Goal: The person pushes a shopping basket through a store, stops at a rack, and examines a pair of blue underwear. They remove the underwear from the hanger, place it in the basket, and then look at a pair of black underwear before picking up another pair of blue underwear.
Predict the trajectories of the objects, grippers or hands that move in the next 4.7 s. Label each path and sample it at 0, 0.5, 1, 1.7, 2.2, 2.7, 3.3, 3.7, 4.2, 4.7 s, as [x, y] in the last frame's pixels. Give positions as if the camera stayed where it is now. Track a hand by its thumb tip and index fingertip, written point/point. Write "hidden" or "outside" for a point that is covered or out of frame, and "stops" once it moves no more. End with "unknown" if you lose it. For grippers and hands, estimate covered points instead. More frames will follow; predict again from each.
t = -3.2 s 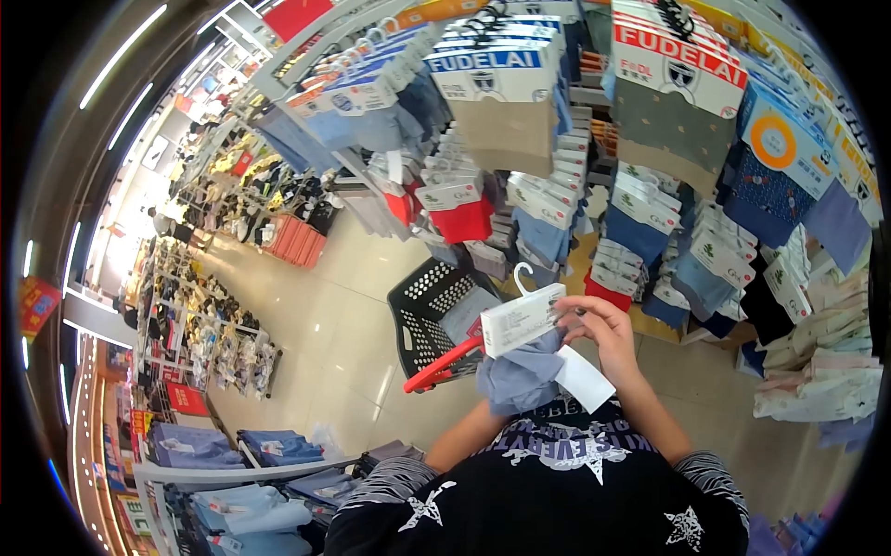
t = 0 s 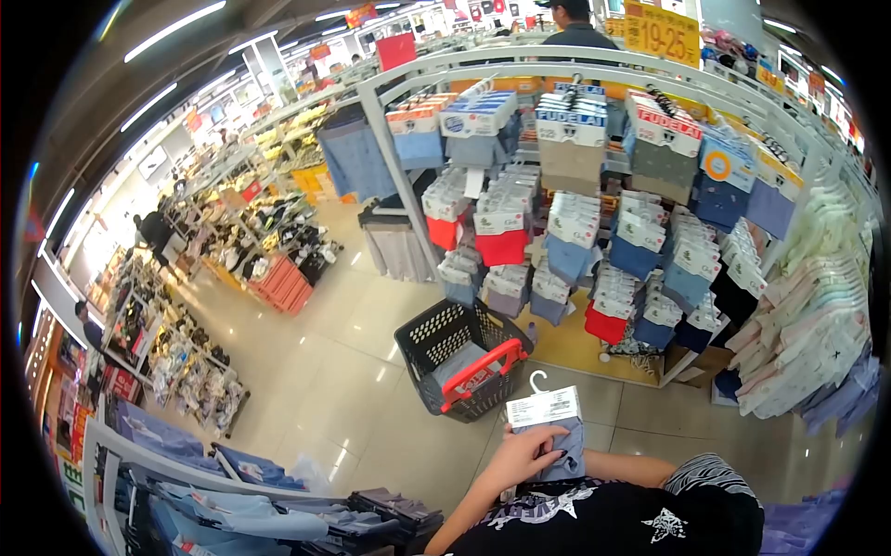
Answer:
gray-blue underwear pack with white hanger card: [550, 431] [696, 447] [727, 497] [730, 491] [732, 493] [740, 507] [700, 471] [636, 470] [717, 452] [748, 470]
left hand: [557, 454]/[565, 434] [685, 474]/[702, 458] [726, 518]/[743, 510] [732, 518]/[750, 507] [734, 516]/[748, 509] [737, 525]/[748, 520] [703, 496]/[715, 482] [649, 497]/[654, 481] [709, 465]/[706, 461] [735, 468]/[738, 458]

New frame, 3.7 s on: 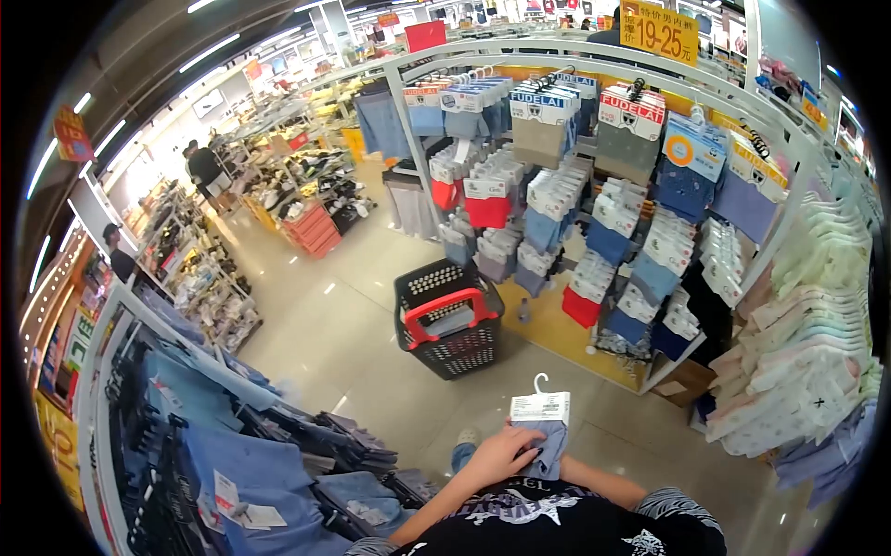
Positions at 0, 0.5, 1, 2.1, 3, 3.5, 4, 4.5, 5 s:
gray-blue underwear pack with white hanger card: [539, 428] [628, 440] [655, 472] [665, 472] [641, 464] [633, 456] [638, 447] [642, 452] [621, 447]
left hand: [533, 453]/[543, 438] [607, 445]/[607, 441] [637, 461]/[644, 452] [650, 457]/[654, 451] [622, 453]/[625, 447] [604, 466]/[606, 454] [611, 452]/[617, 421] [611, 464]/[630, 451] [623, 432]/[627, 418]
right hand: [531, 420]/[510, 423] [661, 435]/[654, 431] [657, 484]/[686, 463] [671, 484]/[706, 471] [651, 472]/[689, 453] [657, 461]/[674, 446] [665, 462]/[679, 444] [667, 471]/[683, 445] [620, 467]/[633, 442]

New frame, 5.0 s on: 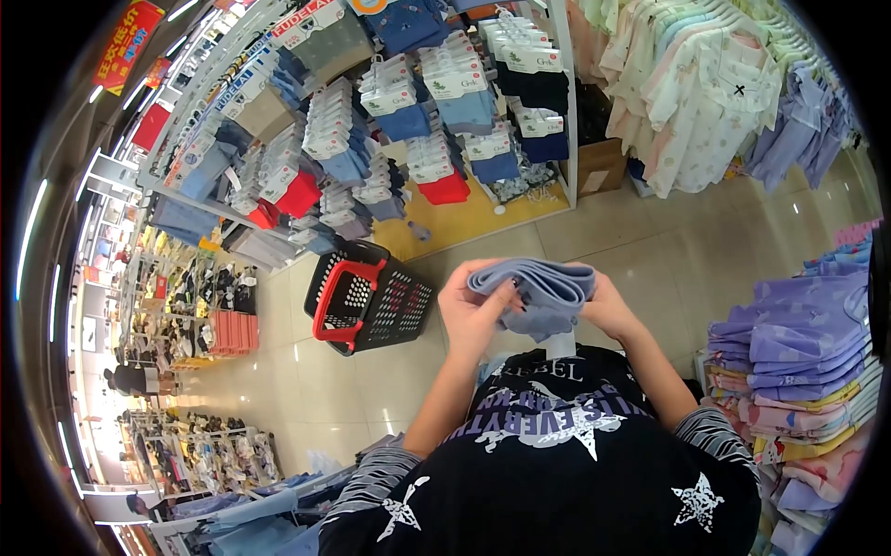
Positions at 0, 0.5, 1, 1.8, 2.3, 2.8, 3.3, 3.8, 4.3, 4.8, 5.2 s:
gray-blue underwear pack with white hanger card: [536, 293] [538, 296] [532, 289] [543, 297] [534, 290] [532, 295] [547, 302] [546, 308] [552, 309] [539, 307] [544, 303]
left hand: [510, 283]/[503, 265] [505, 252]/[495, 234] [495, 289]/[474, 252] [515, 307]/[501, 305] [482, 293]/[480, 265] [483, 284]/[480, 262] [544, 331]/[543, 280] [520, 319]/[518, 268] [541, 324]/[524, 263] [487, 294]/[503, 283] [507, 321]/[508, 288]
right hand: [565, 307]/[555, 274] [571, 313]/[561, 297] [568, 311]/[559, 297] [566, 298]/[559, 283] [562, 299]/[556, 286] [559, 293]/[549, 279] [560, 290]/[550, 278] [563, 283]/[557, 285] [566, 288]/[570, 296] [568, 284]/[560, 285] [575, 282]/[559, 282]

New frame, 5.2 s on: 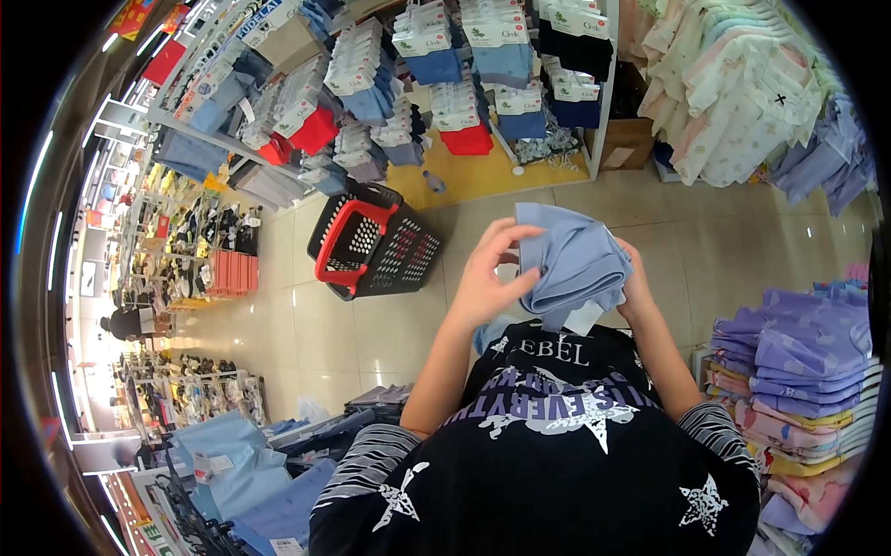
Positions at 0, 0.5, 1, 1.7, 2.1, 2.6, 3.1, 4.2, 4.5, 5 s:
gray-blue underwear pack with white hanger card: [572, 261] [571, 260] [580, 258] [575, 256] [570, 249] [578, 256] [582, 264] [558, 277] [536, 289] [531, 287]
left hand: [534, 273]/[539, 238] [525, 307]/[532, 290] [527, 247]/[530, 235] [526, 252]/[521, 234] [496, 231]/[495, 228] [500, 233]/[495, 212] [533, 251]/[538, 238] [543, 290]/[546, 263] [502, 264]/[508, 254] [508, 280]/[500, 260]
right hand: [604, 245]/[587, 243] [603, 242]/[587, 238] [601, 240]/[595, 242] [602, 240]/[595, 237] [601, 238]/[592, 232] [609, 233]/[603, 226] [603, 248]/[613, 252] [600, 248]/[583, 248] [581, 268]/[571, 274] [558, 281]/[554, 269]

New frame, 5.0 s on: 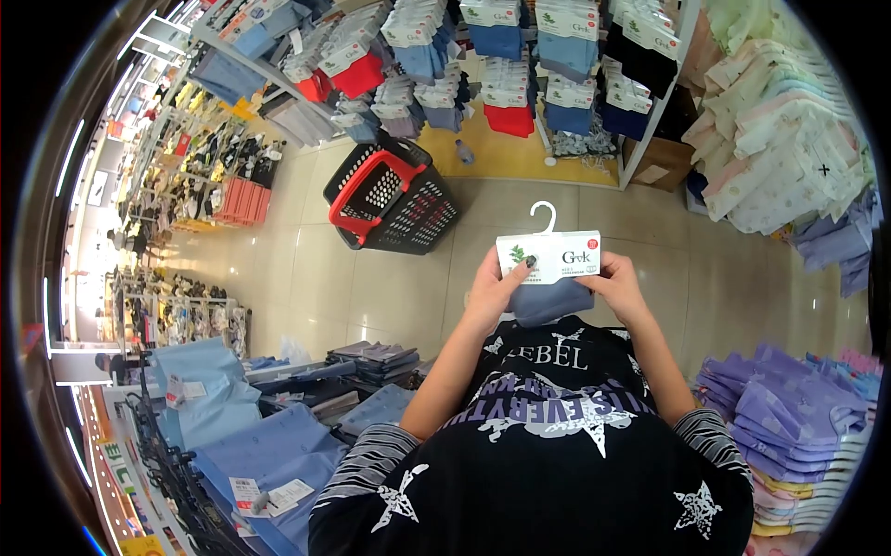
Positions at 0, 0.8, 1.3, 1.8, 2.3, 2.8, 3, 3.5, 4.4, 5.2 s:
gray-blue underwear pack with white hanger card: [548, 277] [550, 234] [530, 184] [470, 84] [484, 24] [485, 28] [489, 26] [492, 19] stops
light blue underwear pack with white hanger card: [567, 44] [567, 44] [567, 44] [567, 44] [567, 44] [567, 44] [567, 44] [567, 44] [558, 35] [556, 27]
left hand: [529, 264]/[524, 243] [523, 223]/[523, 215] [504, 168]/[507, 163] [455, 73]/[456, 72] [470, 18]/[473, 18] [470, 26]/[474, 26] [471, 23]/[474, 23] [503, 71]/[492, 68] [530, 23]/[540, 25] [527, 12]/[551, 22]
right hand: [576, 277]/[574, 264] [580, 259]/[581, 230] [565, 211]/[573, 201] [497, 94]/[498, 91] [524, 68]/[526, 59] [527, 56]/[522, 53] [539, 74]/[534, 72] [585, 67]/[600, 58] [582, 36]/[582, 31] [587, 26]/[591, 18]

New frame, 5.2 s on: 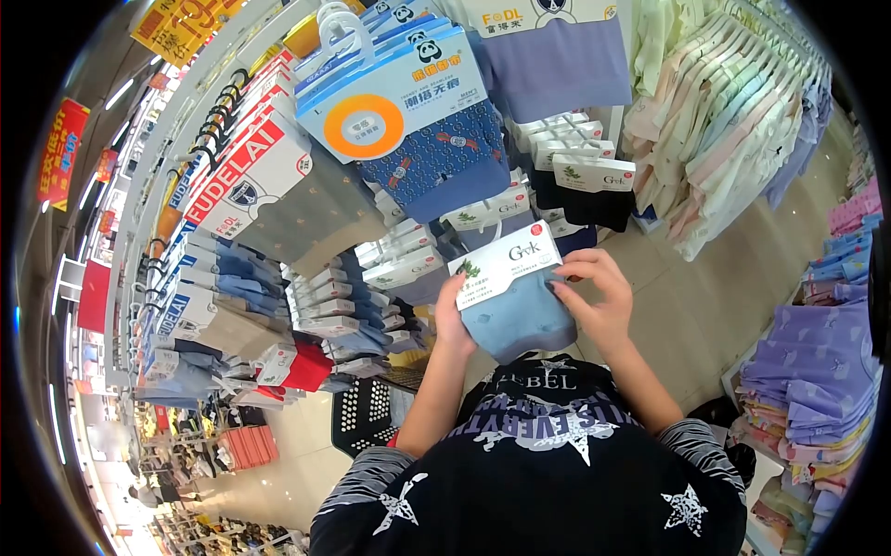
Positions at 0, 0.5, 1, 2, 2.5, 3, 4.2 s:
light blue underwear pack with white hanger card: [512, 289] [512, 303] [503, 313] [503, 322] [511, 326] [523, 316] [525, 312]
left hand: [458, 273]/[491, 262] [459, 289]/[488, 277] [451, 301]/[476, 289] [455, 298]/[488, 285] [464, 299]/[498, 284] [477, 296]/[508, 285] [493, 310]/[489, 290]
right hand: [559, 286]/[563, 274] [555, 288]/[559, 278] [558, 300]/[563, 291] [538, 311]/[538, 306] [530, 317]/[528, 310] [545, 299]/[545, 292] [567, 283]/[561, 261]

